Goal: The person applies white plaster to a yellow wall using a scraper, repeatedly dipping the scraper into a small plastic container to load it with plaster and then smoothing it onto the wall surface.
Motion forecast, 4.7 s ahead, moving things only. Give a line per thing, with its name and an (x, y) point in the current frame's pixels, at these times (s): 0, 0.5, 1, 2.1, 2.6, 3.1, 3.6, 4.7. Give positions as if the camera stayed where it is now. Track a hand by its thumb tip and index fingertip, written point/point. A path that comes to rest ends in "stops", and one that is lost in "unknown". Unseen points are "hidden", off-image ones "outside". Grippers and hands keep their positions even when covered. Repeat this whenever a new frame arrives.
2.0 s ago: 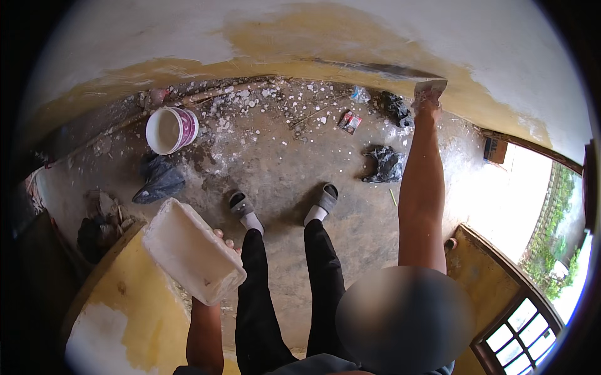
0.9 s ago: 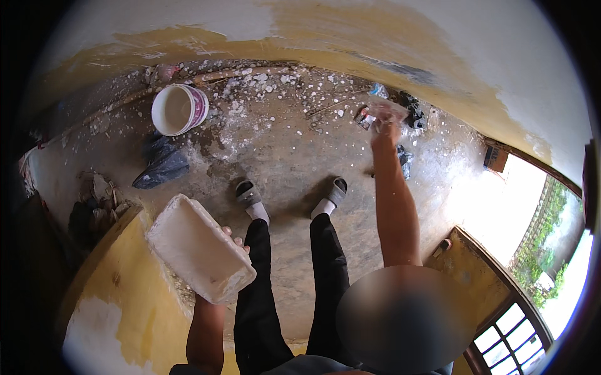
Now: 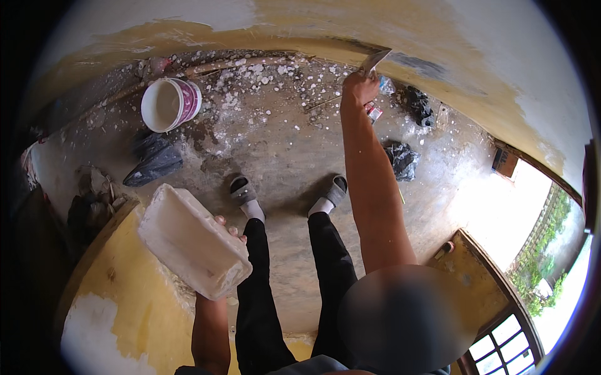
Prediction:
white rectangular plastic plaster container: (194, 242) (162, 239) (155, 241) (187, 217) (240, 191) (209, 160) (134, 153) (162, 219)
plaster-smeared red scraper: (376, 62) (373, 74) (280, 30) (181, 147) (220, 198) (270, 133) (289, 56) (285, 56)
left hand: (183, 246)/(202, 216) (151, 241)/(169, 216) (143, 243)/(160, 219) (161, 218)/(182, 188) (197, 182)/(221, 151) (171, 164)/(206, 133) (109, 160)/(137, 118) (148, 221)/(171, 192)
right hand: (360, 72)/(370, 68) (366, 81)/(366, 88) (261, 46)/(271, 48) (216, 157)/(210, 139) (228, 198)/(245, 168) (300, 121)/(291, 121) (291, 64)/(291, 60) (290, 67)/(289, 59)

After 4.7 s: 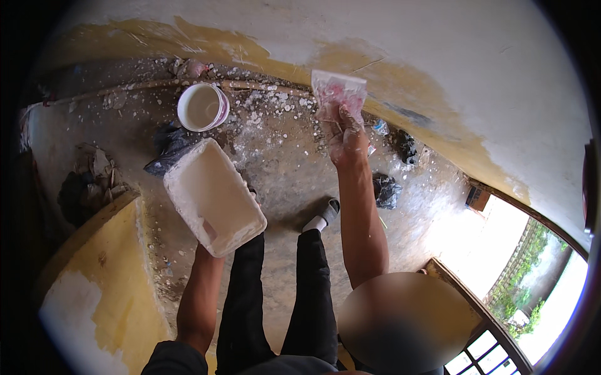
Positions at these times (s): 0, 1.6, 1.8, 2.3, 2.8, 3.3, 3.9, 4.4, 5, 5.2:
white rectangular plastic plaster container: (214, 197) (258, 186) (285, 170) (330, 166) (325, 160) (266, 162) (264, 162) (295, 168) (357, 174) (355, 173)
plaster-smeared red scraper: (339, 97) (327, 181) (289, 173) (355, 164) (388, 122) (377, 93) (379, 113) (434, 115) (367, 174) (379, 174)
left hand: (200, 196)/(229, 176) (238, 177)/(264, 165) (268, 157)/(290, 146) (302, 149)/(330, 147) (307, 148)/(329, 142) (250, 156)/(272, 149) (254, 153)/(276, 146) (279, 157)/(301, 150) (336, 154)/(358, 148) (331, 150)/(360, 151)
right hand: (342, 106)/(339, 99) (351, 191)/(346, 177) (304, 179)/(308, 169) (372, 166)/(369, 157) (401, 136)/(395, 128) (382, 92)/(382, 90) (385, 123)/(381, 118) (444, 129)/(439, 121) (377, 182)/(385, 172) (397, 179)/(393, 176)

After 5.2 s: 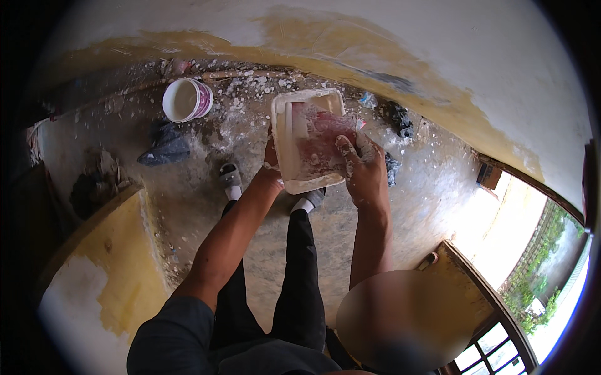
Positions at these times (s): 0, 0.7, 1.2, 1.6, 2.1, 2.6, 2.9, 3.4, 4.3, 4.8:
white rectangular plastic plaster container: (308, 141) (273, 127) (276, 146) (273, 151) (276, 157) (237, 167) (196, 177) (195, 177) (217, 179) (176, 182)
plaster-smeared red scraper: (324, 137) (382, 94) (395, 95) (426, 93) (419, 98) (422, 90) (344, 57) (325, 78) (423, 90) (266, 60)
left hand: (278, 120)/(311, 117) (264, 121)/(289, 106) (270, 147)/(287, 126) (270, 157)/(286, 134) (270, 171)/(286, 137) (231, 170)/(252, 154) (188, 184)/(209, 162) (187, 186)/(210, 161) (210, 191)/(232, 166) (169, 186)/(190, 168)
right hand: (343, 139)/(343, 138) (382, 100)/(382, 96) (395, 105)/(395, 101) (430, 98)/(433, 91) (418, 109)/(425, 104) (409, 95)/(413, 96) (326, 67)/(335, 64) (327, 85)/(330, 77) (419, 89)/(423, 88) (265, 69)/(270, 65)

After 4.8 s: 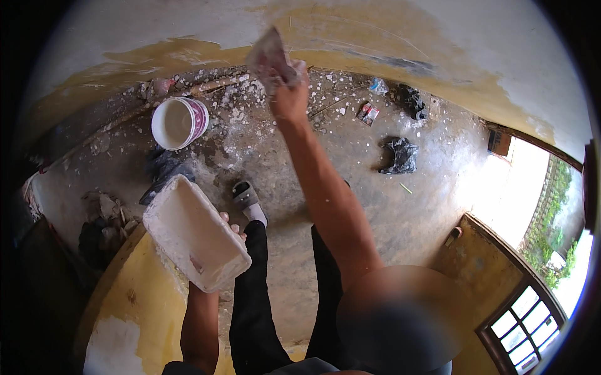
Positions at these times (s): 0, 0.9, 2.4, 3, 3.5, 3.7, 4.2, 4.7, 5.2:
white rectangular plastic plaster container: (196, 233) (195, 234) (242, 221) (299, 196) (339, 188) (329, 202) (355, 200) (354, 203) (363, 200)
plaster-smeared red scraper: (271, 59) (261, 39) (370, 73) (407, 74) (429, 74) (439, 87) (437, 68) (437, 68) (409, 60)
left hand: (189, 241)/(209, 211) (186, 236)/(207, 211) (238, 232)/(256, 196) (295, 204)/(312, 176) (335, 198)/(349, 170) (326, 206)/(341, 180) (355, 212)/(362, 180) (351, 211)/(360, 179) (363, 214)/(368, 179)
right hand: (273, 70)/(277, 64) (255, 58)/(274, 49) (378, 80)/(376, 75) (412, 79)/(408, 77) (433, 72)/(432, 72) (447, 87)/(446, 85) (441, 78)/(445, 76) (438, 79)/(442, 75) (409, 65)/(399, 66)

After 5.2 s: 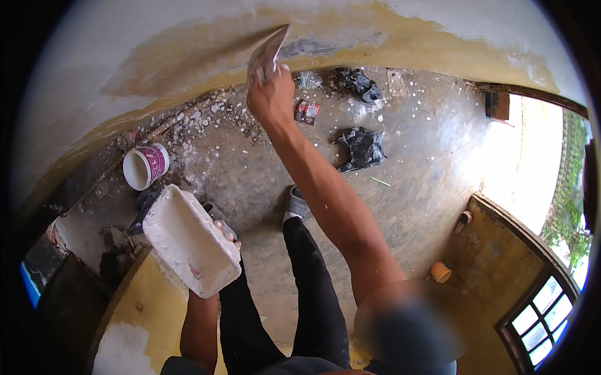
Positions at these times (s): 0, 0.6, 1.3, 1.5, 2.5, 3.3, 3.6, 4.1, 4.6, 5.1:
white rectangular plastic plaster container: (192, 241) (166, 259) (144, 277) (154, 270) (121, 300) (175, 299) (172, 288) (165, 289) stops
plaster-smeared red scraper: (269, 55) (362, 37) (94, 281) (110, 305) (349, 253) (349, 19) (385, 69) (370, 16) (426, 26) (378, 73)
left hand: (190, 253)/(202, 220) (163, 267)/(175, 240) (133, 267)/(140, 253) (141, 265)/(149, 250) (90, 294)/(100, 260) (162, 304)/(177, 274) (161, 289)/(175, 264) (154, 293)/(171, 265) (153, 292)/(170, 264) (152, 290)/(166, 271)
right hand: (263, 63)/(264, 66) (343, 47)/(354, 47) (105, 293)/(98, 278) (117, 311)/(111, 300) (482, 240)/(457, 175) (346, 21)/(367, 7) (386, 65)/(392, 57) (345, 19)/(350, 21) (409, 33)/(414, 36) (384, 68)/(378, 63)

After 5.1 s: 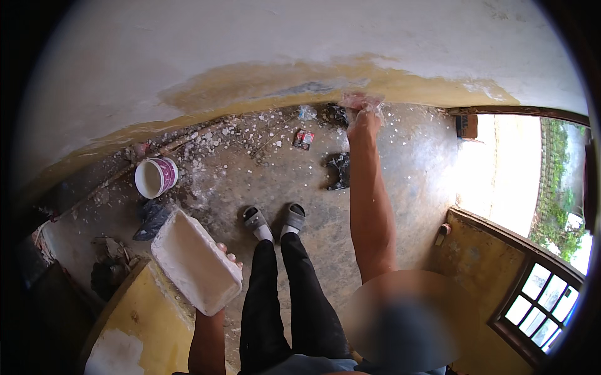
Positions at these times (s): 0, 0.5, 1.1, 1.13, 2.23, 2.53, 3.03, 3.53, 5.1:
plaster-smeared red scraper: (362, 104) (360, 107) (349, 85) (362, 88) (366, 96) (342, 62) (306, 57) (324, 82) (329, 86)
left hand: (186, 264)/(206, 244) (183, 268)/(202, 242) (184, 271)/(205, 247) (185, 271)/(206, 247) (194, 270)/(214, 250) (197, 270)/(216, 249) (196, 271)/(216, 248) (188, 274)/(207, 250) (191, 271)/(212, 247)
right hand: (366, 100)/(362, 97) (358, 112)/(354, 113) (352, 89)/(356, 87) (362, 88)/(366, 87) (365, 92)/(372, 87) (321, 68)/(342, 63) (294, 78)/(312, 66) (324, 80)/(330, 79) (336, 93)/(336, 92)

